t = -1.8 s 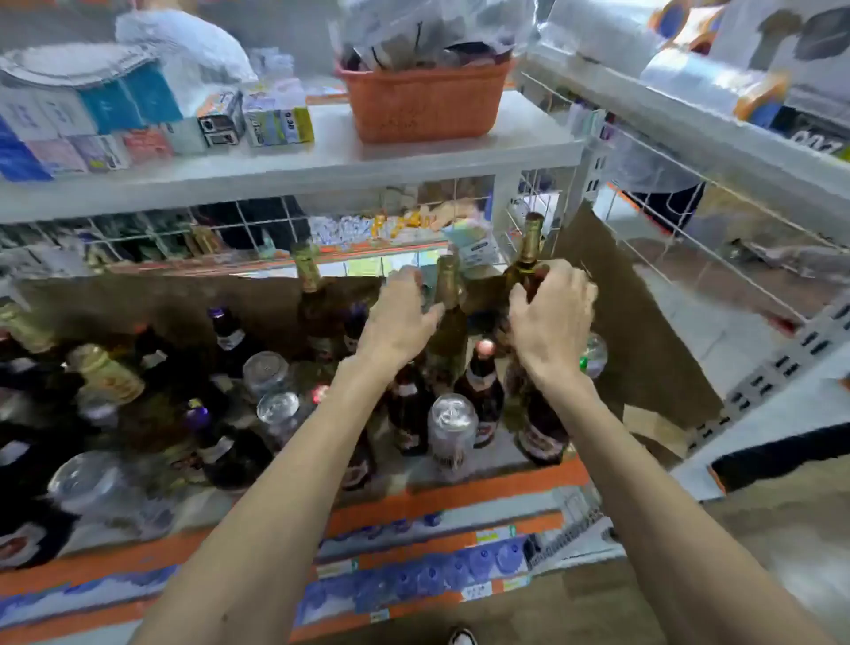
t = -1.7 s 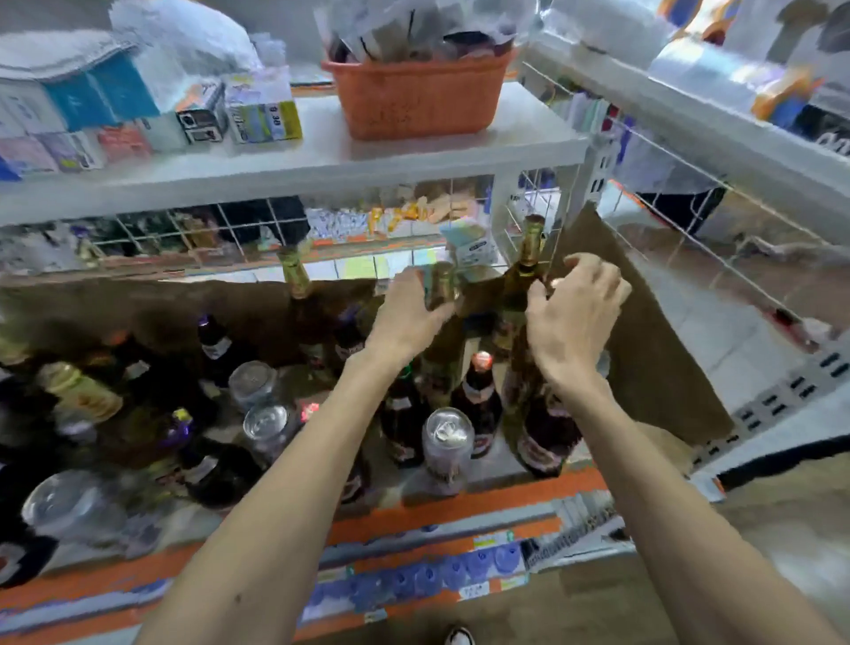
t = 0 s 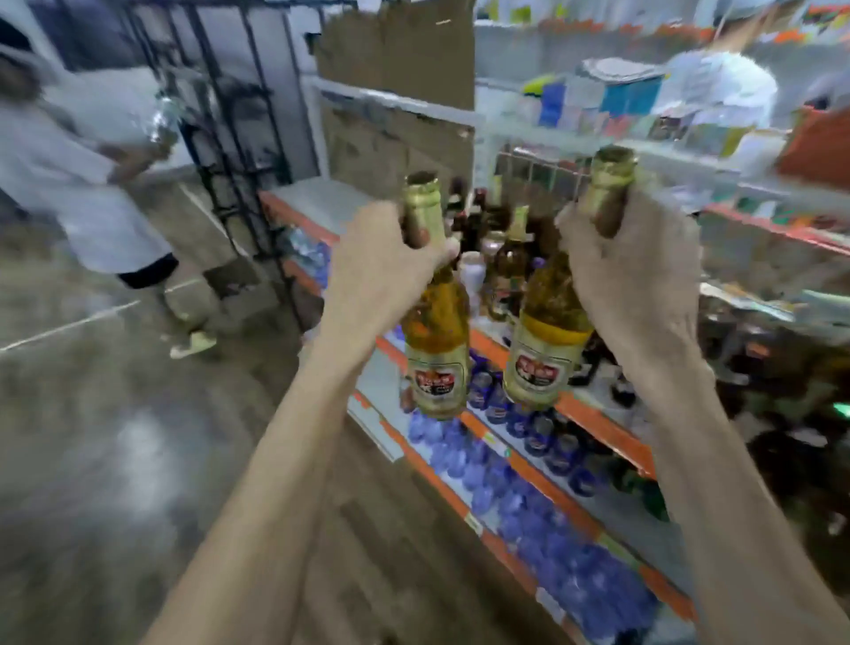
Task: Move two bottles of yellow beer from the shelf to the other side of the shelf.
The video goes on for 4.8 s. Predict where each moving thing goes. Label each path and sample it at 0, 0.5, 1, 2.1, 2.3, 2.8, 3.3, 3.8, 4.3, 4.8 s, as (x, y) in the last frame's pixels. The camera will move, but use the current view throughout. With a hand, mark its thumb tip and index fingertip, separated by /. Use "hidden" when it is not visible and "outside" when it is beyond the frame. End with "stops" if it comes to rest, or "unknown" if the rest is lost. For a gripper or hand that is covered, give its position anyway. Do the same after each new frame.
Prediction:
yellow beer bottle: (436, 319) (117, 529) (107, 412) (183, 165) (199, 146) (235, 116) (295, 116) (303, 118) (281, 123) (236, 128)
yellow beer bottle: (558, 306) (226, 491) (176, 385) (211, 170) (221, 148) (246, 122) (308, 122) (319, 127) (292, 130) (251, 140)
left hand: (463, 236)/(425, 248) (125, 465)/(102, 476) (106, 369)/(94, 374) (202, 145)/(196, 143) (222, 131)/(210, 128) (255, 105)/(255, 103) (312, 108)/(310, 106) (322, 114)/(318, 111) (298, 115)/(302, 113) (254, 120)/(256, 118)
right hand: (611, 186)/(630, 198) (209, 430)/(235, 426) (156, 335)/(178, 335) (223, 144)/(225, 145) (233, 120)/(238, 124) (261, 100)/(265, 103) (322, 109)/(316, 112) (331, 111)/(334, 115) (304, 116)/(306, 117) (265, 124)/(266, 123)

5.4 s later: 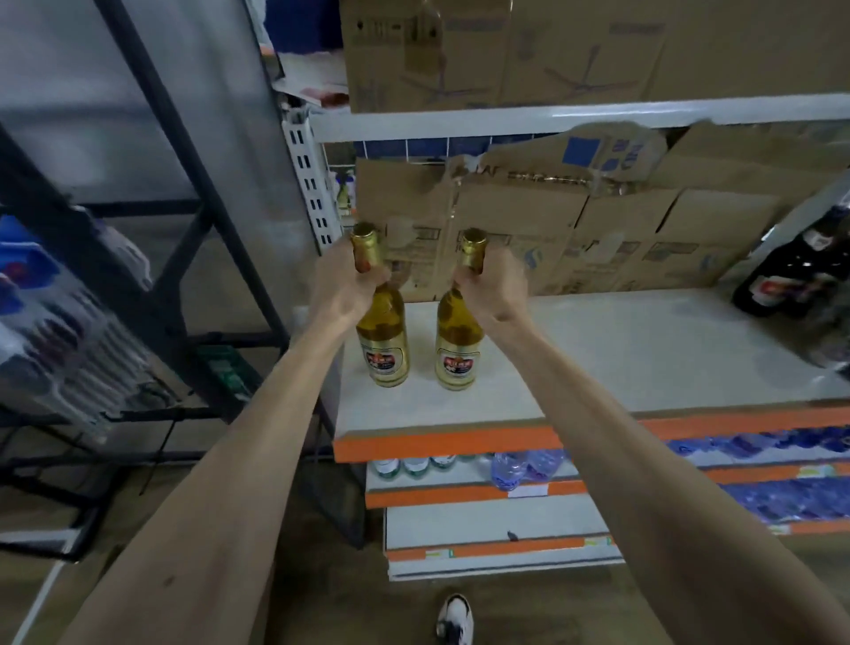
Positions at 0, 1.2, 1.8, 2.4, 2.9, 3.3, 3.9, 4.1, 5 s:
yellow beer bottle: (381, 319) (373, 266) (372, 268) (375, 268) (377, 267) (391, 261) stops
yellow beer bottle: (458, 322) (431, 272) stops
left hand: (391, 263)/(377, 247) (382, 228)/(369, 219) (384, 232)/(369, 222) (384, 230)/(370, 223) (391, 238)/(366, 224) (543, 298)/(540, 293) outside outside outside
right hand: (465, 264)/(473, 267) (422, 224)/(429, 222) (426, 228)/(434, 219) (422, 230)/(435, 222) (417, 230)/(434, 213) (567, 279)/(583, 270) outside outside outside

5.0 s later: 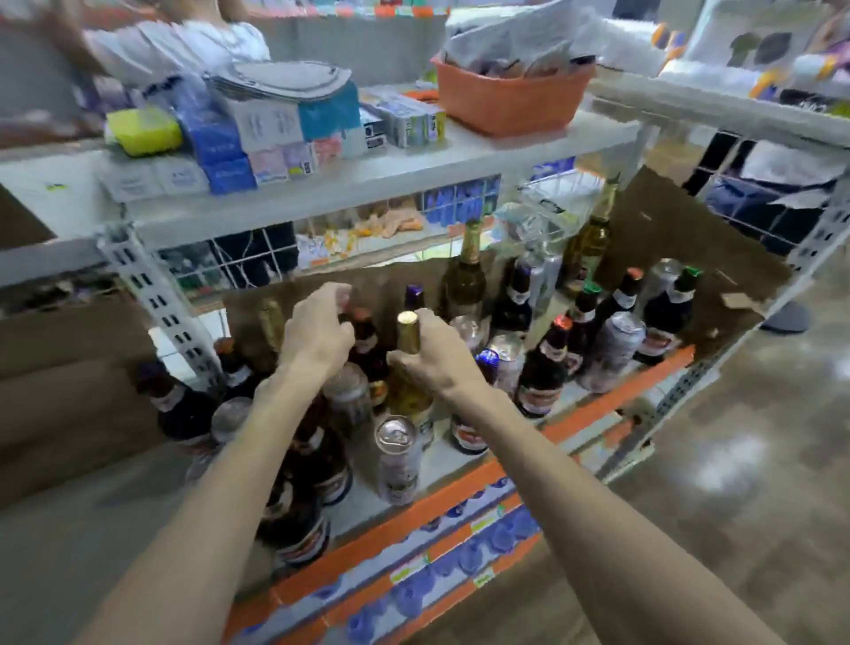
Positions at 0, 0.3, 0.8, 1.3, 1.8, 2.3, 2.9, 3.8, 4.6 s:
yellow beer bottle: (275, 332) (275, 332) (294, 359) (232, 238) outside hidden hidden outside outside
yellow beer bottle: (410, 386) (409, 384) (404, 382) (388, 245) outside hidden hidden outside outside
left hand: (344, 329)/(345, 289) (293, 336)/(257, 325) (300, 323)/(285, 328) (207, 124)/(167, 136) outside unknown
right hand: (388, 355)/(409, 330) (388, 339)/(410, 330) (382, 334)/(405, 332) (333, 123)/(360, 131) outside unknown

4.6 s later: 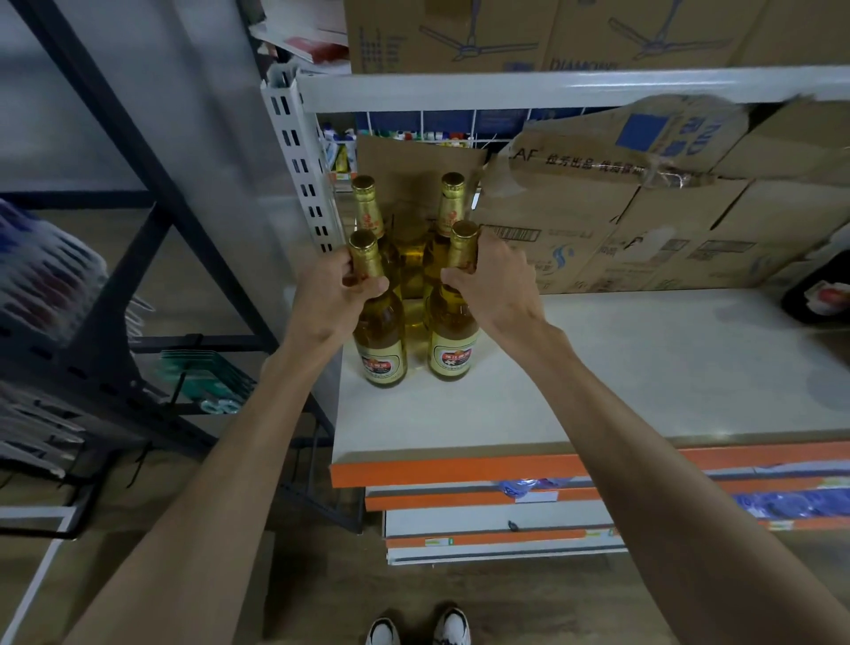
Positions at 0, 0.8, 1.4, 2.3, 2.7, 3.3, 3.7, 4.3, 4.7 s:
yellow beer bottle: (379, 322) (378, 321) (386, 284) stops
yellow beer bottle: (453, 313) (453, 317) (461, 294) stops
left hand: (388, 276)/(380, 264) (390, 274)/(379, 260) (633, 222)/(637, 182) outside outside outside outside outside outside
right hand: (441, 266)/(466, 254) (441, 271)/(468, 257) (601, 252)/(610, 250) outside outside outside outside outside outside

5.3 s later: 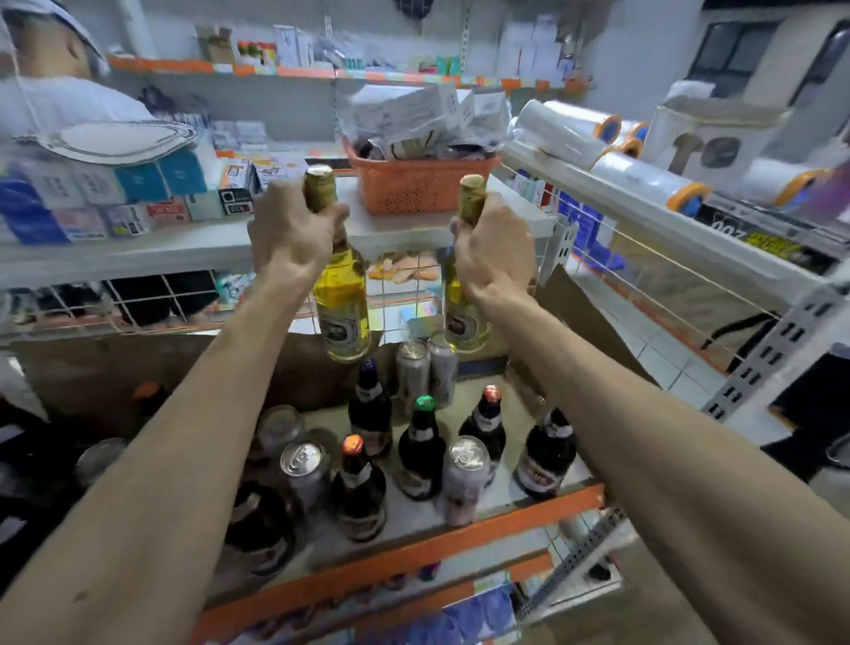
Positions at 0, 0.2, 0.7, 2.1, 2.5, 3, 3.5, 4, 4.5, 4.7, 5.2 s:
yellow beer bottle: (339, 282) (316, 303) outside hidden hidden hidden hidden hidden hidden hidden hidden
yellow beer bottle: (465, 279) (433, 278) (203, 401) outside outside outside outside outside outside outside outside
left hand: (349, 201)/(333, 202) (323, 203)/(302, 201) outside unknown
right hand: (456, 209)/(473, 213) (416, 201)/(435, 205) (38, 321)/(92, 329) outside outside outside outside outside outside outside outside

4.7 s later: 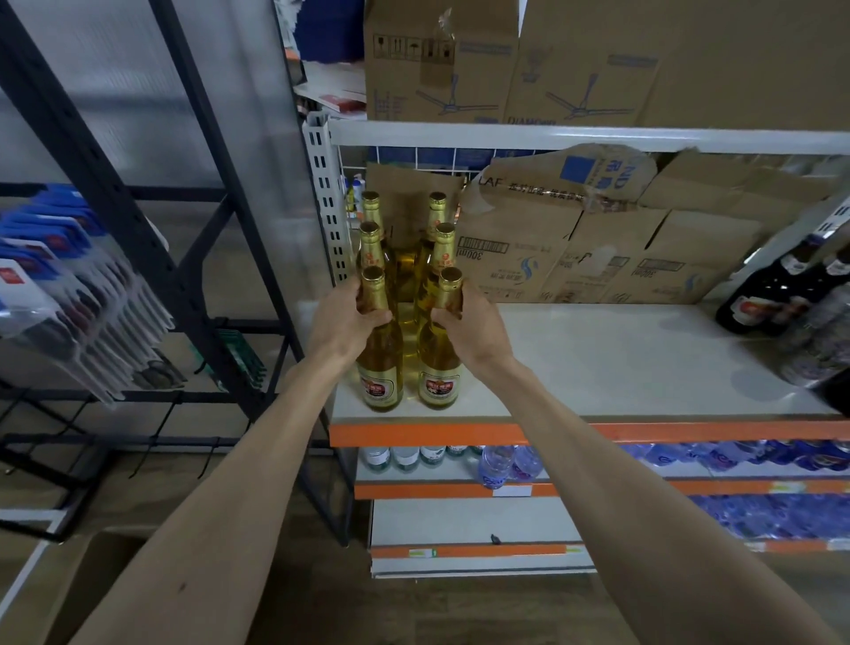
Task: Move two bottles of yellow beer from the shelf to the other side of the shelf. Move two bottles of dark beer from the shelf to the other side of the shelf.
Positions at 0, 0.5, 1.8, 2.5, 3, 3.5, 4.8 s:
yellow beer bottle: (379, 348) (375, 348) (376, 345) (381, 345) (408, 335) hidden hidden
yellow beer bottle: (440, 346) (444, 347) (444, 345) (445, 346) (476, 338) hidden hidden
left hand: (392, 313)/(382, 290) (390, 305)/(378, 294) (391, 300)/(380, 292) (411, 296)/(376, 267) (702, 306)/(700, 276) outside outside
right hand: (431, 309)/(443, 291) (443, 308)/(454, 294) (437, 308)/(450, 299) (431, 305)/(460, 283) (772, 332)/(779, 334) outside outside

